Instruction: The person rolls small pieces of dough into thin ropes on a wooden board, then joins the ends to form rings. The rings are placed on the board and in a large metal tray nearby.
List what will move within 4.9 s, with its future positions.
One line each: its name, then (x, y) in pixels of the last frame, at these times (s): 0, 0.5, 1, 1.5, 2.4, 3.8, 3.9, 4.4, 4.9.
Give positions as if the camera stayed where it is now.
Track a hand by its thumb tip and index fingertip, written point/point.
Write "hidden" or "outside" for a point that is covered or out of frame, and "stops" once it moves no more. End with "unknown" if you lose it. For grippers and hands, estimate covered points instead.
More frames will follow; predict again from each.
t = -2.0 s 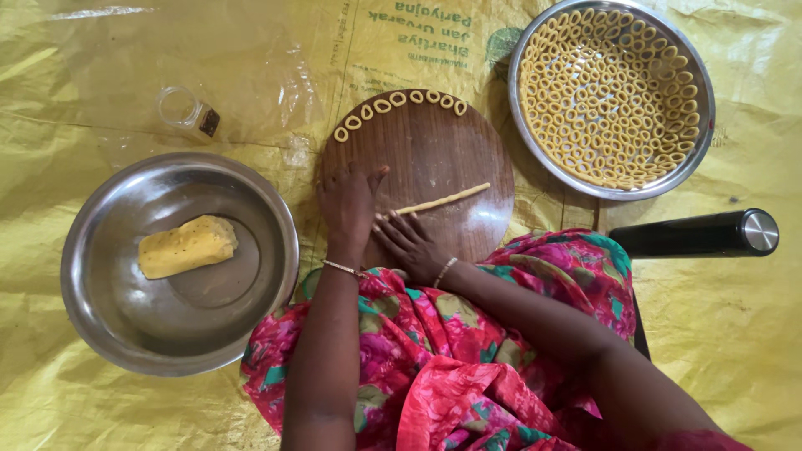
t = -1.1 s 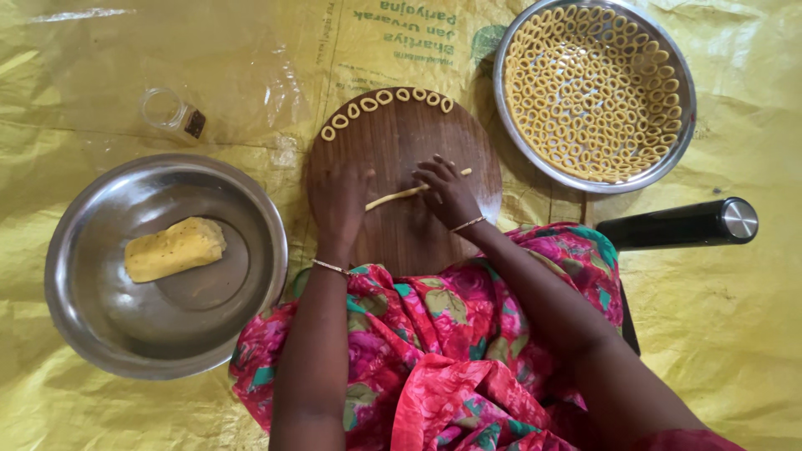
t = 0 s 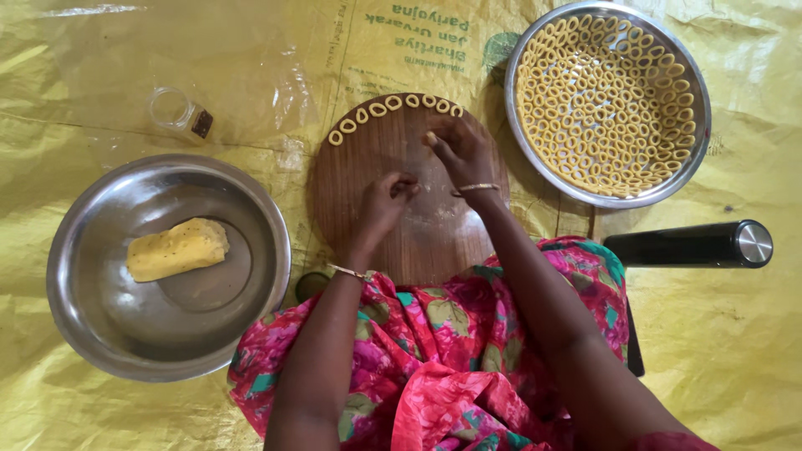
long yellow dough rope: (409, 189) (400, 204) (416, 197) (423, 190) (431, 191) (431, 194) (434, 201) (426, 186) (423, 186)
short yellow dough rope: (430, 138) (397, 145) stops
left hand: (416, 189)/(414, 182) (427, 192)/(427, 176) (364, 156)/(366, 146) (368, 155)/(370, 145) (362, 156)/(364, 147) (367, 155)/(368, 147) (371, 155)/(372, 148) (362, 155)/(365, 146) (351, 152)/(352, 143)
right hand: (431, 139)/(433, 131) (449, 147)/(444, 129) (442, 191)/(436, 181) (428, 210)/(441, 165) (446, 224)/(457, 177) (414, 239)/(424, 187) (423, 250)/(432, 197) (387, 234)/(396, 182) (374, 237)/(389, 187)

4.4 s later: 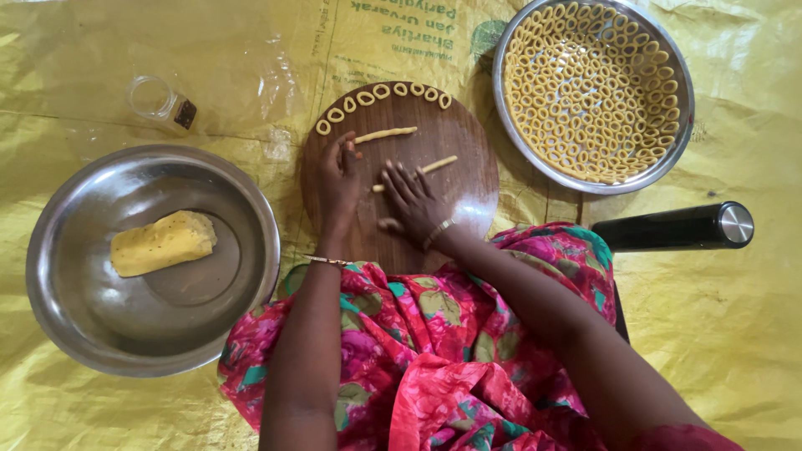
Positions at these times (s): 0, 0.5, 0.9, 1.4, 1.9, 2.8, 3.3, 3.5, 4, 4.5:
long yellow dough rope: (416, 174) (413, 175) (407, 169) (404, 169) (399, 168) (404, 192) stops
left hand: (351, 143)/(354, 135) (340, 141)/(341, 131) (331, 139)/(334, 133) (336, 139)/(339, 132) (330, 138)/(335, 131) (333, 136)/(336, 129) stops
right hand: (378, 224)/(386, 171) (365, 227)/(379, 176) (351, 206)/(365, 159) (344, 211)/(350, 165) (341, 208)/(341, 166) (356, 246)/(359, 200) (356, 230)/(359, 188) (353, 230)/(357, 187) (352, 240)/(358, 196) (356, 235)/(366, 192)

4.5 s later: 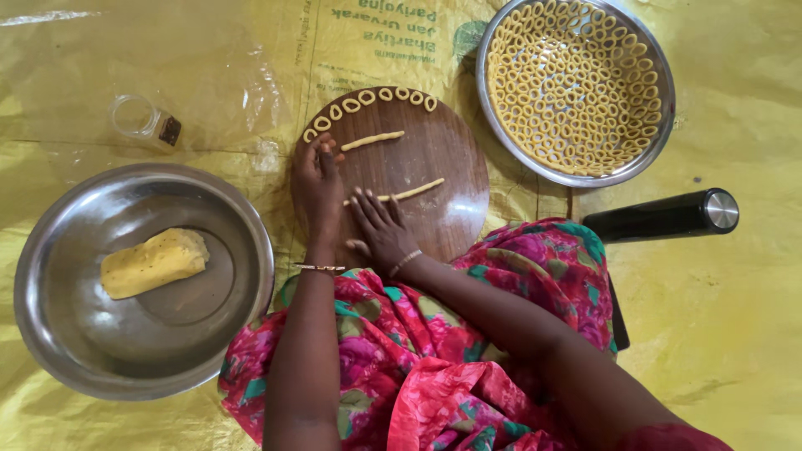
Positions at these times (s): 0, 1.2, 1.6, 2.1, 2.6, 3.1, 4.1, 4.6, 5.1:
long yellow dough rope: (395, 197) (393, 182) (399, 182) (402, 180) (406, 180) (408, 182) (404, 175) (407, 189) (410, 190)
right hand: (350, 241)/(357, 198) (359, 215)/(371, 167) (367, 207)/(380, 162) (376, 205)/(393, 159) (384, 207)/(400, 161) (398, 195)/(409, 155) (364, 206)/(375, 160) (354, 235)/(359, 188) (349, 244)/(351, 201)

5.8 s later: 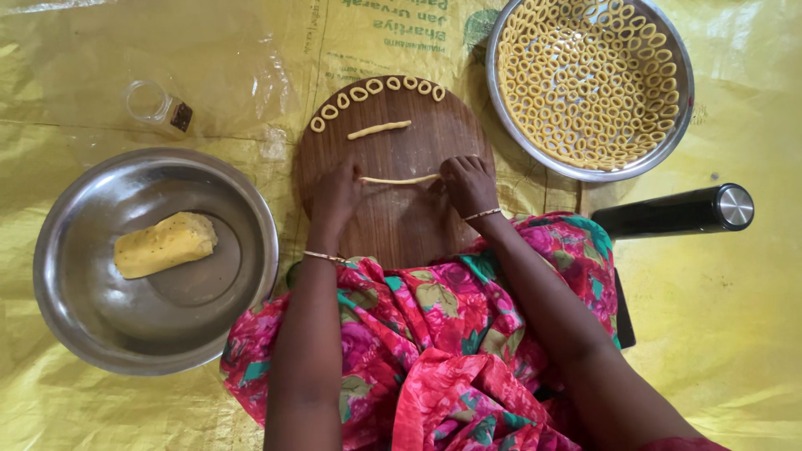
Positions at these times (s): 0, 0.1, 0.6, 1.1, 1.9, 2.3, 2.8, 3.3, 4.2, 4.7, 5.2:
long yellow dough rope: (403, 182) (398, 178) (399, 183) (405, 186) (408, 176) (410, 171) (413, 170) (418, 167) (414, 183) (386, 177) (385, 170)
left hand: (365, 182)/(358, 167) (354, 182)/(350, 168) (331, 187)/(333, 173) (342, 180)/(337, 160) (349, 178)/(340, 164) (350, 179)/(344, 163) (350, 185)/(347, 169) (363, 187)/(349, 168) (368, 183)/(358, 175) (330, 191)/(325, 190) (326, 179)/(323, 176)
right hand: (445, 178)/(442, 171) (438, 179)/(435, 170) (387, 213)/(387, 177) (383, 228)/(391, 185) (386, 215)/(400, 170) (390, 200)/(407, 156) (403, 201)/(421, 155) (410, 194)/(433, 150) (465, 182)/(464, 173) (442, 168)/(434, 153) (397, 199)/(408, 156)

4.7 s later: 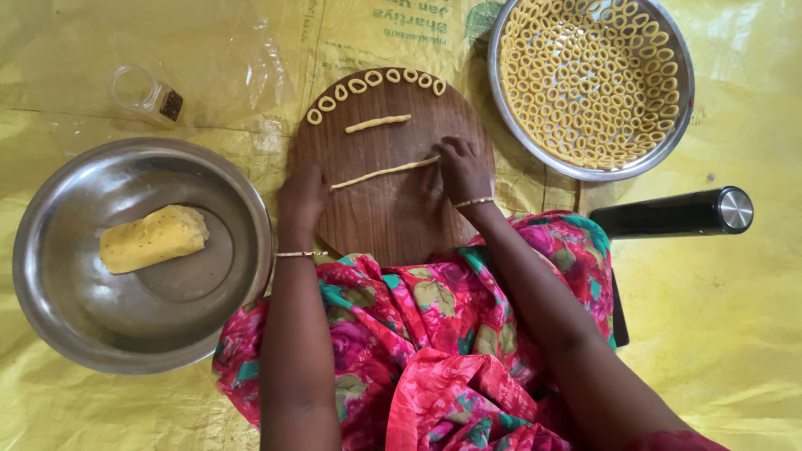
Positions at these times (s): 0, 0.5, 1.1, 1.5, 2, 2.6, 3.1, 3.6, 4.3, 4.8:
long yellow dough rope: (385, 172) (387, 166) (398, 168) (392, 166) (486, 120) stops
small yellow dough ring: hidden hidden hidden hidden (373, 172) (391, 187) (397, 174) (408, 166) (401, 168) (399, 165)
left hand: (327, 186)/(321, 184) (323, 173)/(320, 169) (335, 164)/(329, 160) (332, 160)/(329, 154) (362, 157)/(372, 156) (377, 176)/(379, 181) (387, 164)/(387, 163) (402, 163)/(403, 157) (403, 163)/(398, 156) (394, 154)/(393, 150)
right hand: (442, 163)/(435, 148) (395, 194)/(407, 151) (406, 208)/(419, 164) (439, 167)/(434, 139) (385, 186)/(387, 176) (408, 194)/(402, 184) (414, 172)/(415, 164) (417, 166)/(413, 158) (410, 172)/(410, 159) (417, 159)/(412, 152)

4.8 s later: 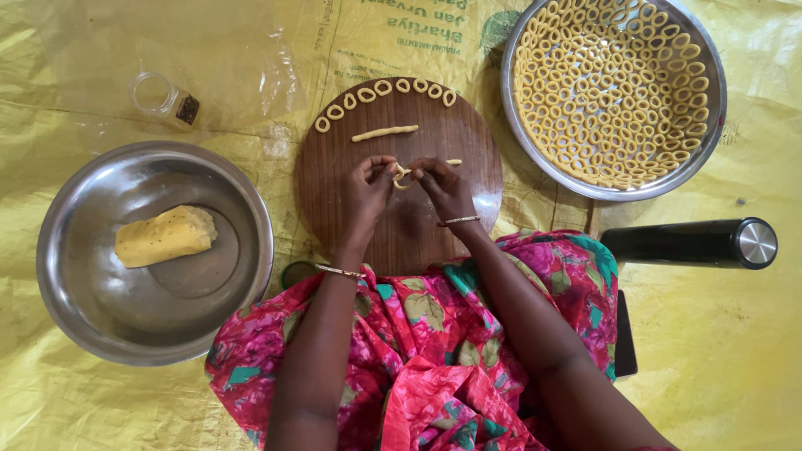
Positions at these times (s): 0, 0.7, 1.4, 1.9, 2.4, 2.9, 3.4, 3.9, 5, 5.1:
small yellow dough ring: (400, 178) (403, 181) (372, 174) (374, 168) (374, 168) (374, 168) (374, 168) (374, 168) hidden hidden
small yellow dough ring: hidden hidden (407, 175) (401, 192) (404, 175) (409, 180) (407, 182) (404, 181) (397, 171) (401, 173)
left hand: (393, 167)/(394, 163) (404, 175)/(402, 172) (381, 178)/(367, 163) (391, 178)/(392, 177) (395, 172)/(400, 165) (404, 176)/(404, 172) (404, 178)/(404, 175) (408, 181)/(401, 176) (392, 165)/(394, 160) (390, 165)/(395, 163)
right hand: (416, 174)/(413, 166) (415, 177)/(413, 171) (430, 164)/(428, 156) (415, 195)/(416, 188) (417, 177)/(414, 167) (412, 179)/(414, 172) (416, 181)/(414, 173) (412, 185)/(408, 169) (415, 173)/(411, 162) (418, 171)/(416, 160)

